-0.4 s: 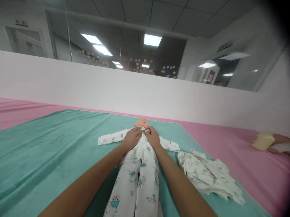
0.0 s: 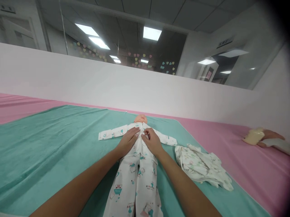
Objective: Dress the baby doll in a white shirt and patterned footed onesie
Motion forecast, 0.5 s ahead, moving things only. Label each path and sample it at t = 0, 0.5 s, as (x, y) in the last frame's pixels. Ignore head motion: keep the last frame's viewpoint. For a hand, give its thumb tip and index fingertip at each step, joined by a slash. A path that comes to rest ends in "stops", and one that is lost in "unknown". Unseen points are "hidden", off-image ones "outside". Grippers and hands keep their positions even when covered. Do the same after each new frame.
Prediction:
right hand: (144, 135)/(144, 132) (137, 141)/(138, 131)

